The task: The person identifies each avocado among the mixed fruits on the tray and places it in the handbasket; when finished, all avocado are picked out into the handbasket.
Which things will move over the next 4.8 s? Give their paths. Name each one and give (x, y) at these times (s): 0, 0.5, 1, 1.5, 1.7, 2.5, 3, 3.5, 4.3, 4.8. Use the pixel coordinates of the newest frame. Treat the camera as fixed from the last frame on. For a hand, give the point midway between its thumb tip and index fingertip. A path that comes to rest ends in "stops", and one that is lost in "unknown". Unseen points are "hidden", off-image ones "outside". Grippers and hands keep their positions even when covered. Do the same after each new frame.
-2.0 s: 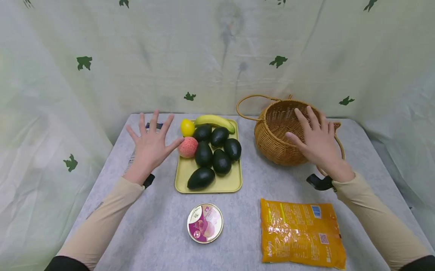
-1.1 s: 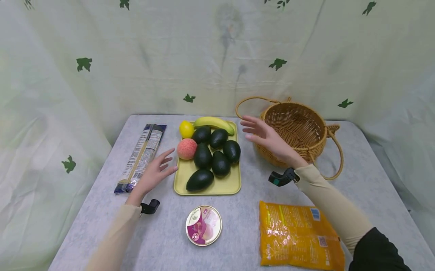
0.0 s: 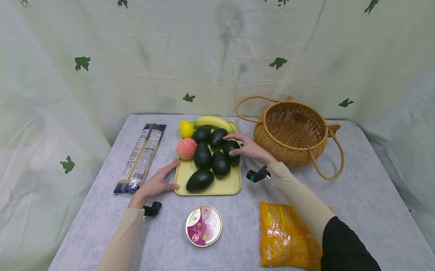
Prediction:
dark green avocado: (232, 151) (231, 151) (231, 143) (254, 119) (269, 113) (295, 125) (294, 130) (293, 136) stops
right hand: (220, 145) (220, 150) (220, 141) (247, 115) (263, 110) (286, 122) (278, 124) (277, 119) (235, 133) (220, 150)

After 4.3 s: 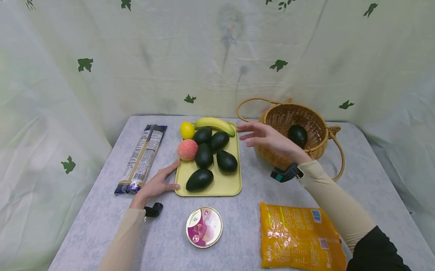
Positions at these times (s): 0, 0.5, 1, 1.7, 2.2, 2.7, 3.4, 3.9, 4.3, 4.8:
dark green avocado: (227, 161) (227, 161) (227, 161) (226, 161) (235, 150) (268, 125) (297, 130) (297, 136) stops
right hand: (236, 134) (221, 151) (216, 160) (214, 163) (223, 148) (258, 124) (288, 127) (288, 127) (284, 121) (254, 131)

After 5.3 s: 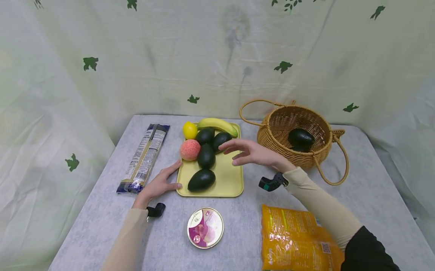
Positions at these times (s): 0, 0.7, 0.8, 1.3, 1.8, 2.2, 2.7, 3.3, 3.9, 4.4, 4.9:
dark green avocado: (202, 180) (202, 180) (202, 180) (201, 184) (205, 175) (232, 147) (285, 126) (309, 125) (289, 132) (286, 144) (286, 144)
right hand: (219, 156) (195, 176) (194, 179) (194, 189) (197, 178) (223, 144) (279, 121) (303, 119) (280, 127) (280, 126) (271, 117)

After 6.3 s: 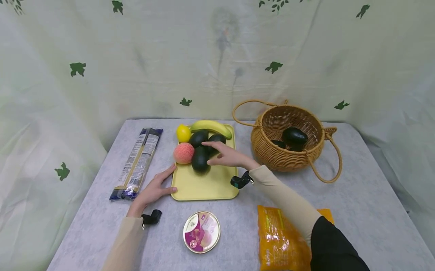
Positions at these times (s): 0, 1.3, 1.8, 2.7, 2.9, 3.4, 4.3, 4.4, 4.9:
dark green avocado: (200, 160) (212, 150) (242, 126) (295, 115) (298, 117) (287, 125) (269, 134) stops
right hand: (198, 153) (200, 148) (237, 121) (292, 109) (294, 111) (281, 116) (274, 113) (271, 112) (239, 117)

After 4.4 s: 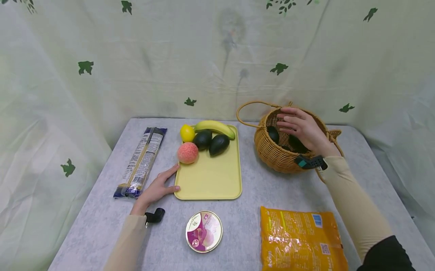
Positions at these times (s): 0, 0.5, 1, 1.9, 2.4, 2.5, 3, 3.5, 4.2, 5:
dark green avocado: (219, 145) (219, 145) (219, 145) (219, 145) (218, 148) (218, 148) (223, 144) (237, 134) (297, 125) (298, 131)
right hand: (275, 114) (244, 117) (220, 128) (209, 141) (209, 147) (209, 147) (214, 143) (229, 131) (290, 119) (289, 126)

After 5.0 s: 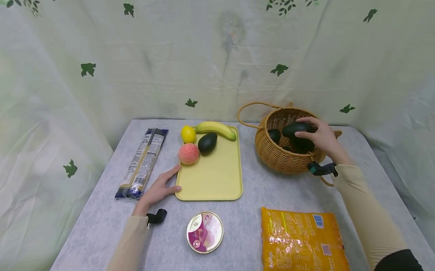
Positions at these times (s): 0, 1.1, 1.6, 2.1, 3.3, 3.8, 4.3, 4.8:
dark green avocado: (298, 131) (292, 142) stops
dark green avocado: (207, 142) (207, 142) (207, 142) (207, 142) (206, 144) (210, 141) (232, 120) (280, 113)
right hand: (289, 126) (268, 114) (238, 116) (216, 128) (195, 140) (199, 138) (223, 116) (272, 107)

